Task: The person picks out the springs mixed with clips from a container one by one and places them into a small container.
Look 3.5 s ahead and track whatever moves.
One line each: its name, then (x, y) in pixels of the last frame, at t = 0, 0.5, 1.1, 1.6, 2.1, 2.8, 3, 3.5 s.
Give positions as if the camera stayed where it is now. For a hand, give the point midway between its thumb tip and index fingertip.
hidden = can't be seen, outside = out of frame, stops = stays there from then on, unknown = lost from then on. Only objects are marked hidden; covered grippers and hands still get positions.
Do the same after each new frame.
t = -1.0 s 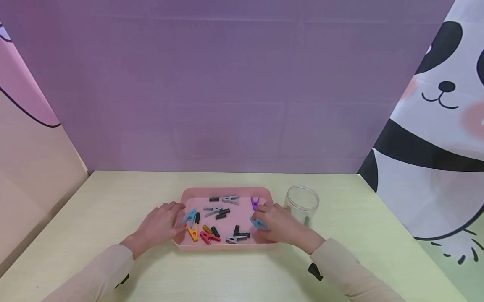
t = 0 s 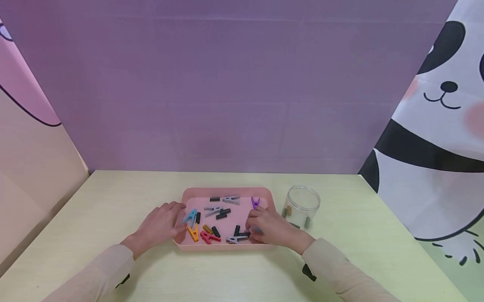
black coil spring: (244, 234) (244, 233) (246, 233) (248, 229) (257, 213) (283, 192) (290, 191) hidden
right hand: (258, 230) (258, 231) (259, 230) (261, 227) (271, 211) (296, 192) (303, 190) unknown

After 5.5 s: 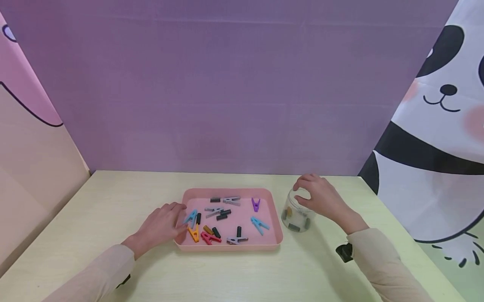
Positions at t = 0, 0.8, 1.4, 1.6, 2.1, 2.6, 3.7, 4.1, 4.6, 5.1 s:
black coil spring: (239, 232) (239, 232) (239, 232) (239, 232) (239, 232) (239, 232) (241, 226) (249, 218) (265, 205) (283, 196)
right hand: (303, 193) (275, 213) (258, 223) (254, 224) (248, 226) (247, 229) (252, 224) (261, 216) (278, 204) (295, 196)

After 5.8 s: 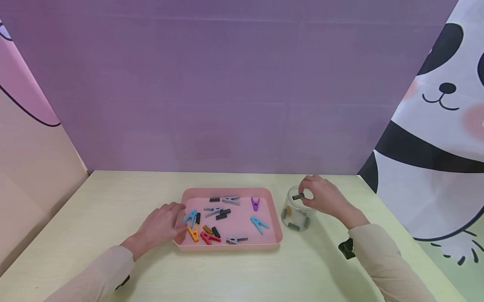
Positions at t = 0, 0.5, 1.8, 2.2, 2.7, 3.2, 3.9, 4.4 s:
right hand: (309, 195) (309, 197) (304, 192) (292, 191) (272, 200) (258, 208) (244, 206) (240, 207)

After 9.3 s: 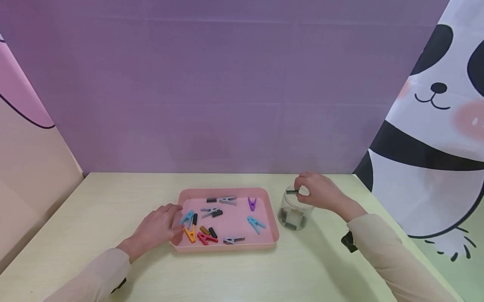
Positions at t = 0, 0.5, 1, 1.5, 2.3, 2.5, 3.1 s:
right hand: (304, 192) (308, 197) (304, 198) (304, 198) (298, 191) (292, 191) (271, 198)

